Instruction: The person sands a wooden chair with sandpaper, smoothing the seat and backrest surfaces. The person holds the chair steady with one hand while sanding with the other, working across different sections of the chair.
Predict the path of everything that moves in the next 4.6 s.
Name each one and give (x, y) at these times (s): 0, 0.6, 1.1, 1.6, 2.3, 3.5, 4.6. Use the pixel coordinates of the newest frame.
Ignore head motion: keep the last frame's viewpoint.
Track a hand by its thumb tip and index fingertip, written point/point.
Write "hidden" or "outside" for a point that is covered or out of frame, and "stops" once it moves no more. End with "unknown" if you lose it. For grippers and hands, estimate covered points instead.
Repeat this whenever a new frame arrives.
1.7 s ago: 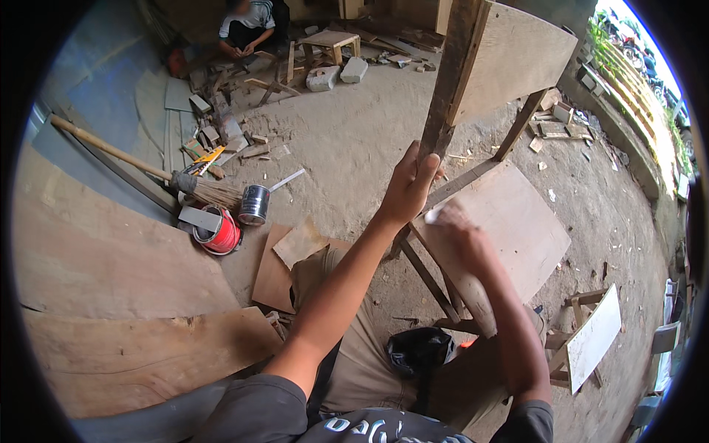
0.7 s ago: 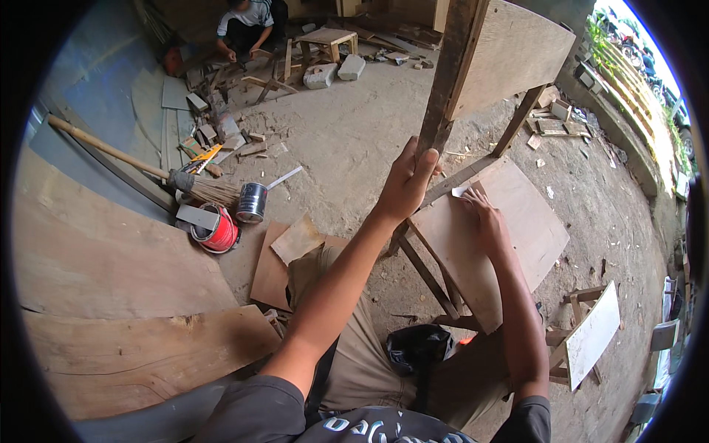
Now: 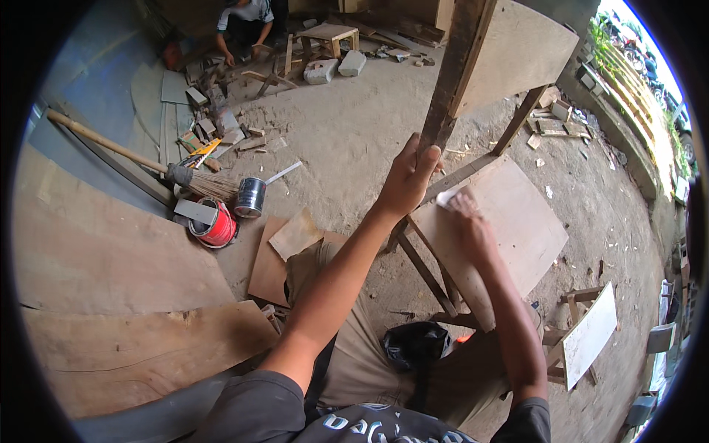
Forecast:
piece of sandpaper: (449, 197) (464, 188) (425, 210) (460, 194) (418, 215) (433, 201) (450, 196)
right hand: (454, 223)/(445, 201) (461, 221)/(453, 198) (450, 229)/(441, 209) (462, 223)/(457, 204) (439, 233)/(432, 212) (446, 232)/(435, 213) (456, 224)/(454, 204)

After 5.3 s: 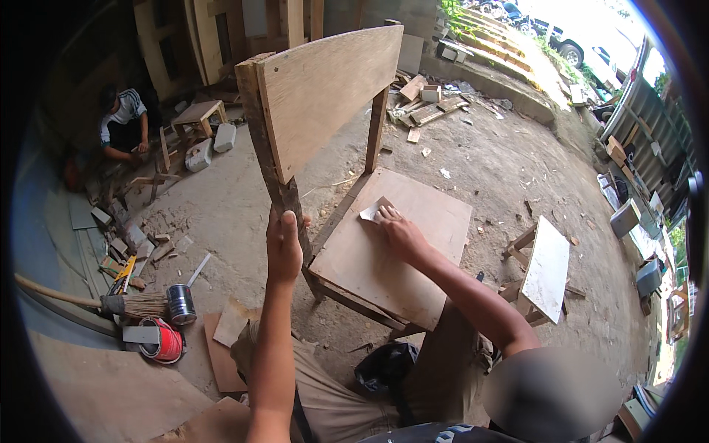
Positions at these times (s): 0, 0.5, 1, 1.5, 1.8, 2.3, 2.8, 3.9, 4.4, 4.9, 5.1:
piece of sandpaper: (373, 210) (351, 253) (355, 248) (390, 200) (382, 192) (343, 205) (391, 188) (394, 306) (385, 307) (376, 311) (350, 243)
left hand: (287, 214)/(299, 206) (280, 215)/(298, 218) (284, 215)/(302, 218) (282, 214)/(300, 214) (279, 215)/(297, 213) (270, 217)/(288, 214) (278, 214)/(293, 211) (275, 214)/(290, 209) (278, 213)/(298, 212) stops
right hand: (380, 236)/(371, 221) (373, 269)/(359, 254) (381, 255)/(371, 240) (395, 228)/(388, 216) (386, 216)/(374, 205) (360, 209)/(351, 203) (402, 207)/(396, 198) (403, 325)/(397, 305) (395, 325)/(388, 305) (389, 325)/(378, 307) (370, 259)/(362, 245)

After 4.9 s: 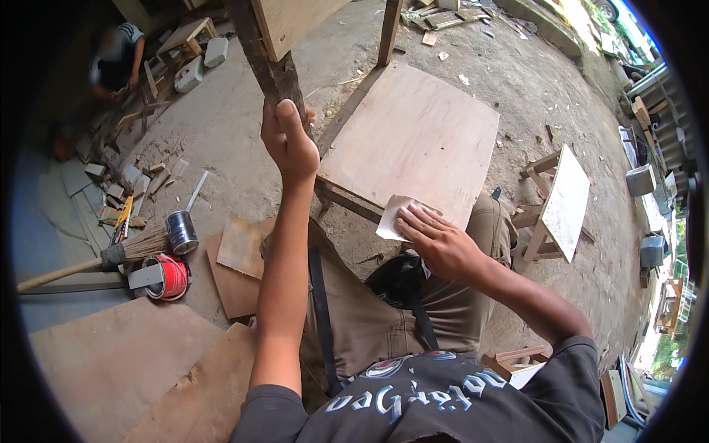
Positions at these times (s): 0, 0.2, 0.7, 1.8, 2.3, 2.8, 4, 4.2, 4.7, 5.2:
piece of sandpaper: (395, 218) (366, 139) (530, 137) (506, 164) (503, 156) (528, 159) (508, 173) (506, 170) (500, 167) (500, 170)
left hand: (277, 104)/(302, 105) (280, 98)/(304, 97) (471, 211)/(476, 174) (444, 93)/(436, 76) (433, 134)/(429, 106) (415, 102)/(399, 77) (480, 120)/(473, 96) (467, 100)/(454, 79) (393, 96)/(365, 76) (466, 128)/(456, 99)
right hand: (409, 236)/(398, 214) (389, 158)/(380, 142) (532, 139)/(512, 138) (513, 169)/(496, 167) (512, 163)/(496, 160) (541, 173)/(527, 159) (522, 180)/(512, 171) (520, 182)/(510, 174) (512, 172)/(501, 163) (513, 176)/(500, 168)

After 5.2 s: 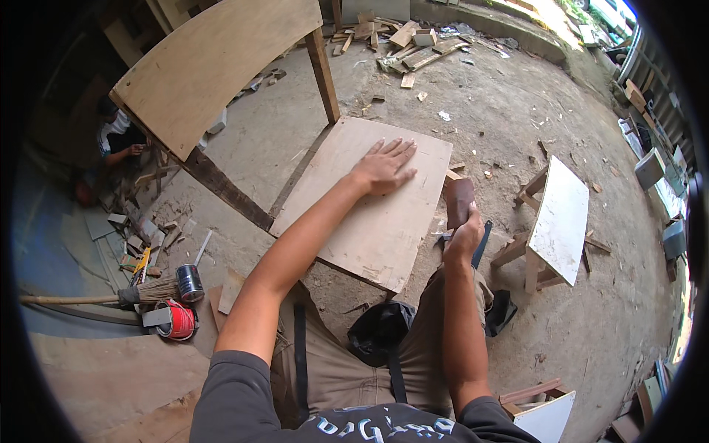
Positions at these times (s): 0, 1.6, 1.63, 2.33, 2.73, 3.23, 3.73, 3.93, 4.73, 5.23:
piece of sandpaper: (459, 202) (459, 197) (460, 197) (463, 201) (423, 215) (396, 258) (393, 239) (387, 274) (392, 255) (433, 234)
left hand: (414, 167)/(404, 139) (354, 261)/(354, 224) (352, 257)/(348, 219) (418, 295)/(429, 260) (389, 196)/(387, 171) (397, 202)/(392, 171) (398, 204)/(393, 174) (403, 204)/(398, 174) (401, 203)/(396, 174) (403, 201)/(409, 211)
right hand: (473, 205)/(460, 200) (476, 200)/(464, 194) (476, 200)/(464, 194) (476, 204)/(464, 198) (413, 241)/(427, 217) (391, 281)/(403, 254) (393, 262)/(399, 238) (388, 286)/(396, 261) (390, 276)/(400, 250) (424, 255)/(427, 230)

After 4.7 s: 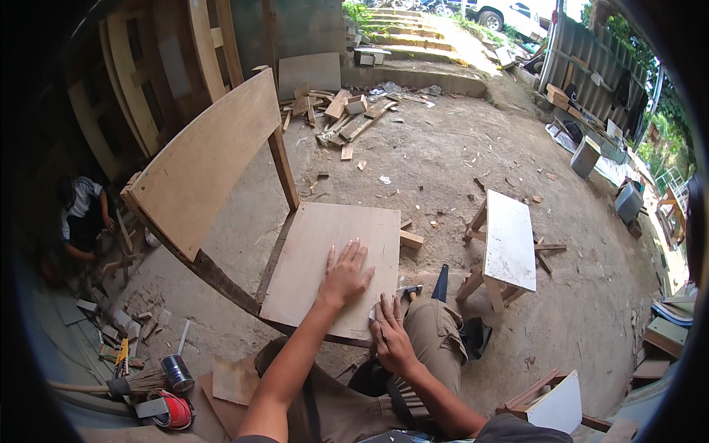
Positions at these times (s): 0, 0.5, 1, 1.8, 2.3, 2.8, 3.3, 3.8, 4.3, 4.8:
piece of sandpaper: (374, 313) (405, 289) (389, 290) (411, 293) (396, 319) (393, 329) (379, 307) (385, 331) (388, 328) (384, 320)
left hand: (371, 270)/(362, 246) (375, 269)/(380, 275) (378, 288)/(388, 295) (370, 264)/(364, 260) (367, 261)/(364, 260) (369, 262)/(366, 262) (366, 260)/(364, 262) stops
right hand: (377, 331)/(380, 308) (402, 307)/(400, 287) (381, 317)/(393, 292) (410, 294)/(417, 285) (392, 315)/(396, 313) (388, 328)/(393, 328) (379, 313)/(388, 310) (383, 327)/(391, 325) stops

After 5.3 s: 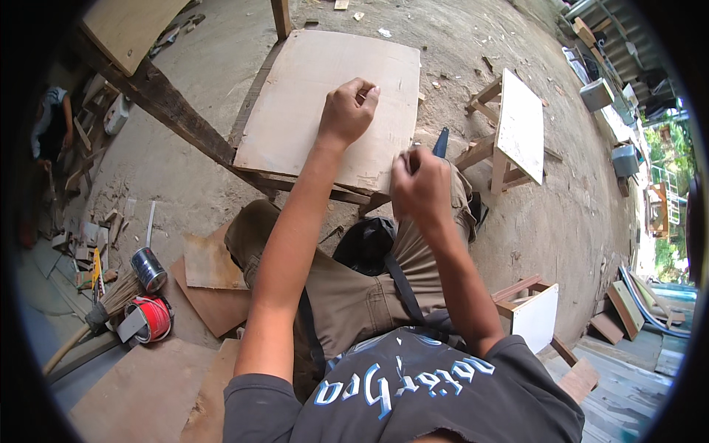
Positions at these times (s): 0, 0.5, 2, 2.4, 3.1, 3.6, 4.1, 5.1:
piece of sandpaper: (408, 156) (455, 177) (429, 169) (427, 167) (447, 173) (461, 173) (434, 159) (409, 153)
left hand: (379, 90)/(375, 90) (413, 189)/(418, 151) (308, 121)/(276, 94) (320, 109)/(288, 81) (374, 54)/(353, 35) (428, 116)/(434, 92) (321, 73)/(290, 59) (397, 150)/(373, 129)
right hand: (404, 155)/(410, 156) (467, 156)/(457, 155) (434, 148)/(428, 148) (434, 145)/(426, 144) (459, 154)/(452, 154) (470, 155)/(463, 154) (436, 149)/(435, 146) (428, 162)/(414, 153)

